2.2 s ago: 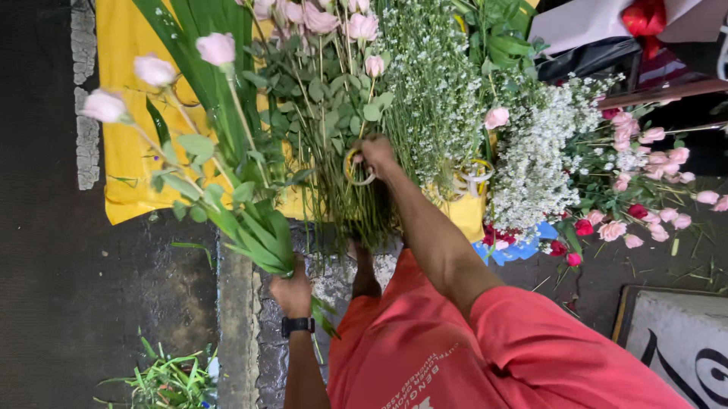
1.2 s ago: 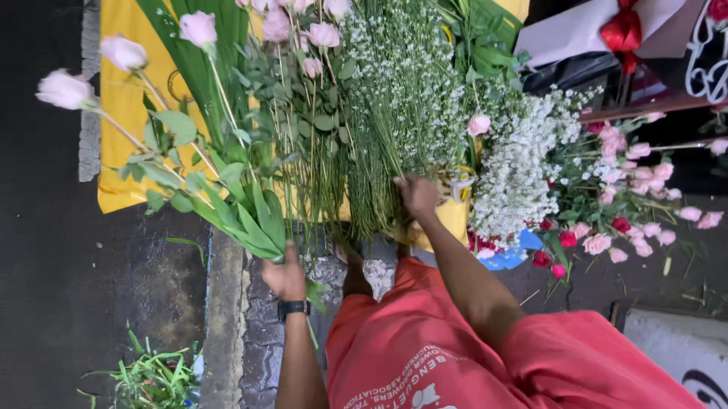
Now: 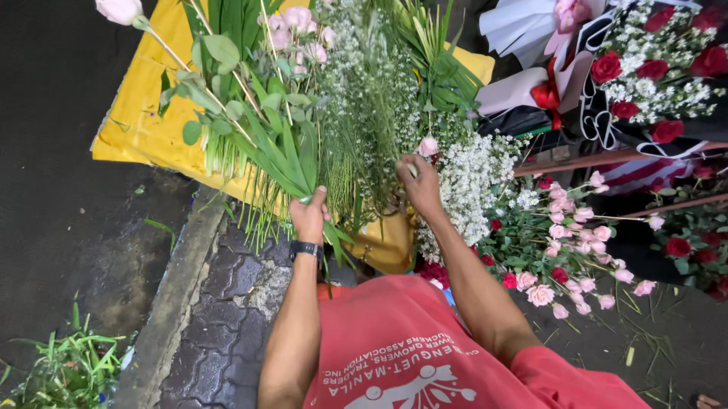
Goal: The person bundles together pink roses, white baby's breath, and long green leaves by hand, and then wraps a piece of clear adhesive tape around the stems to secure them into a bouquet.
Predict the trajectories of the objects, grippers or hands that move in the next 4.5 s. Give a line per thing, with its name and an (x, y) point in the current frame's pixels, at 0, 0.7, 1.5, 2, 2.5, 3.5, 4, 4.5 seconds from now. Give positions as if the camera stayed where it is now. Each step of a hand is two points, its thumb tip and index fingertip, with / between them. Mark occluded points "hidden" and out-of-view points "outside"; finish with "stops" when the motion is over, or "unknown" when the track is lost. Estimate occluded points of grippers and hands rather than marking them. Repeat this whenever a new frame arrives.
bouquet of pink roses and greenery: (253, 114) (258, 134) (259, 118) (257, 130) (251, 126) (173, 133) (248, 117) (273, 112)
roll of clear tape with yellow core: (409, 173) (413, 185) (359, 186) (347, 224) (339, 237) (368, 159) (272, 210) (310, 185)
sprig of white baby's breath: (373, 80) (365, 109) (265, 85) (217, 160) (209, 149) (130, 162) (204, 133) (240, 113)
left hand: (323, 188)/(318, 193) (320, 205)/(323, 227) (319, 186)/(316, 181) (325, 185)/(323, 192) (311, 185)/(310, 198) (255, 184)/(255, 195) (303, 194)/(308, 200) (329, 191)/(328, 195)
right hand: (398, 161)/(398, 160) (390, 181)/(395, 179) (355, 184)/(352, 176) (333, 219)/(331, 216) (324, 231)/(323, 228) (368, 133)/(369, 131) (257, 179)/(250, 165) (292, 158)/(305, 162)

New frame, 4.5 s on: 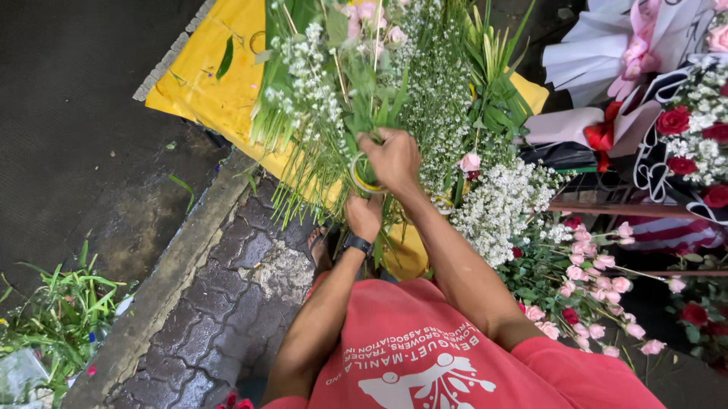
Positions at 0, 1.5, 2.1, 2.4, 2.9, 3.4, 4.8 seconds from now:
bouquet of pink roses and greenery: (347, 97) (362, 107) (367, 102) (361, 100) (311, 102) (261, 111) (308, 105)
roll of clear tape with yellow core: (367, 174) (388, 199) (384, 231) (375, 222) (346, 186) (445, 156) hidden
sprig of white baby's breath: (313, 91) (323, 89) (323, 89) (320, 91) (279, 91) (213, 113) hidden
left hand: (377, 184)/(375, 188) (381, 188)/(380, 209) (370, 177)/(380, 196) (360, 176)/(376, 190) (336, 178)/(336, 188) (317, 186)/(298, 184) (322, 187)/(327, 199)
right hand: (357, 144)/(367, 151) (385, 166)/(377, 147) (380, 196)/(381, 192) (374, 190)/(371, 185) (335, 158)/(328, 160) (419, 174)/(427, 158) (316, 182)/(315, 158)

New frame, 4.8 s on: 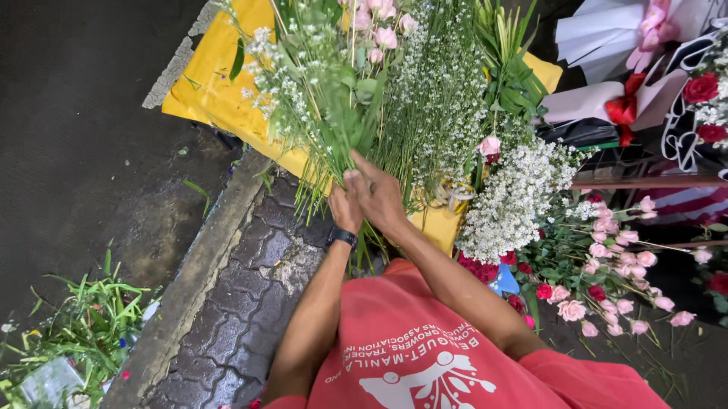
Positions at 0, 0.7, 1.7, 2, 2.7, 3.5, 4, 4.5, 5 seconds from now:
bouquet of pink roses and greenery: (330, 97) (333, 99) (334, 103) (320, 116) (268, 133) (296, 102) (293, 111) (327, 101) (337, 86)
sprig of white baby's breath: hidden hidden hidden hidden (424, 94) (462, 70) (449, 69) (436, 65) (399, 59)
left hand: (349, 178)/(353, 190) (350, 176)/(353, 193) (373, 178)/(366, 187) (360, 180)/(356, 190) (334, 190)/(335, 198) (347, 183)/(344, 188) (341, 186)/(337, 190) (361, 176)/(358, 188) (374, 174)/(359, 171)
right hand: (351, 171)/(347, 148) (360, 192)/(354, 177) (366, 199)/(368, 203) (415, 142)/(410, 131) (401, 154)/(408, 165) (469, 164)/(464, 165) (459, 140)/(464, 148) (413, 162)/(413, 163) (367, 181)/(371, 188)

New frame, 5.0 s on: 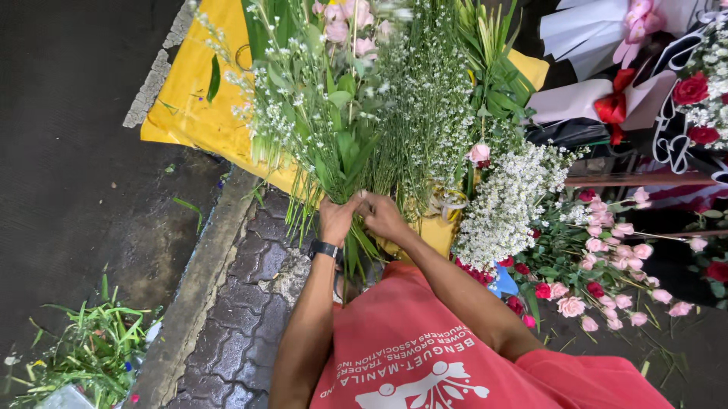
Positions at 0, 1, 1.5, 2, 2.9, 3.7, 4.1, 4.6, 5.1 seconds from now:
bouquet of pink roses and greenery: (318, 114) (294, 135) (270, 155) (287, 136) (296, 126) (301, 121) (313, 122) (327, 116) (320, 111)
roll of clear tape with yellow core: hidden hidden hidden hidden (405, 236) (383, 217) (371, 207) (374, 192) (380, 215)
sprig of white baby's breath: hidden hidden (421, 103) (425, 96) (415, 107) (422, 72) hidden hidden hidden
left hand: (364, 202)/(349, 197) (345, 195)/(347, 200) (331, 216)/(339, 239) (336, 202)/(340, 220) (342, 200)/(342, 218) (349, 185)/(348, 206) (359, 187)/(358, 199) (354, 185)/(356, 200) (358, 187)/(349, 205)
right hand: (357, 206)/(362, 213) (377, 196)/(376, 198) (413, 182)/(421, 186) (437, 162)/(435, 165) (419, 212)/(420, 198) (436, 143)/(436, 136) (371, 176)/(361, 152) (381, 143)/(366, 142) (371, 187)/(373, 197)

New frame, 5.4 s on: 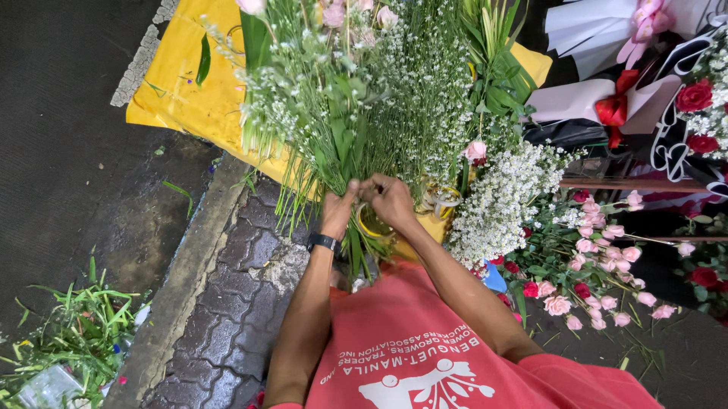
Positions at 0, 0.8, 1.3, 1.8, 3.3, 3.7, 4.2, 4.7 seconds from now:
bouquet of pink roses and greenery: (318, 108) (309, 116) (292, 115) (314, 113) (288, 120) (260, 136) (211, 159) (200, 157)
roll of clear tape with yellow core: (374, 219) (436, 139) (474, 137) (367, 192) (345, 176) (350, 178) hidden hidden
sprig of white baby's breath: hidden hidden hidden hidden hidden hidden (413, 109) (417, 90)
left hand: (355, 185)/(348, 201) (354, 191)/(353, 206) (344, 183)/(345, 207) (353, 201)/(348, 201) (337, 200)/(327, 195) (323, 210)/(313, 204) (298, 212)/(296, 217) (289, 209)/(285, 212)
right hand: (363, 196)/(360, 192) (440, 123)/(433, 115) (465, 111)/(462, 119) (354, 182)/(350, 172) (333, 156)/(333, 156) (345, 161)/(336, 154) (406, 167)/(413, 171) (422, 167)/(426, 176)

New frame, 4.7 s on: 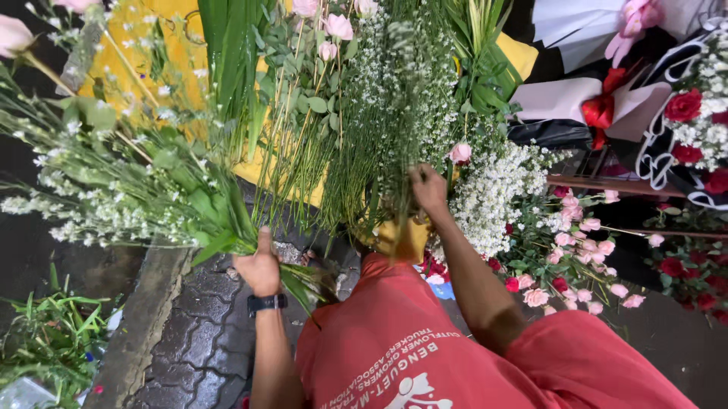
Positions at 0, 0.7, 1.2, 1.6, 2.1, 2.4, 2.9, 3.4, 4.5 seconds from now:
bouquet of pink roses and greenery: (159, 176) (208, 141) (221, 124) (240, 122) (243, 134) (250, 126) (252, 111) (257, 113) (240, 128)
roll of clear tape with yellow core: hidden hidden (371, 208) (324, 233) (332, 242) (337, 247) (318, 143) (309, 136) (361, 107)
sprig of white baby's breath: (402, 91) (401, 81) (388, 75) (303, 95) hidden hidden hidden hidden hidden
left hand: (266, 227)/(262, 230) (287, 213)/(289, 218) (294, 205)/(296, 210) (299, 218)/(295, 210) (305, 225)/(299, 220) (309, 221)/(312, 224) (307, 205)/(300, 210) (330, 212)/(289, 202) (305, 206)/(266, 207)
right hand: (408, 175)/(413, 183) (429, 169)/(427, 167) (361, 205)/(358, 202) (308, 233)/(309, 227) (319, 248)/(313, 244) (331, 265)/(321, 255) (278, 164)/(286, 158) (282, 160)/(283, 162) (338, 108)/(329, 97)

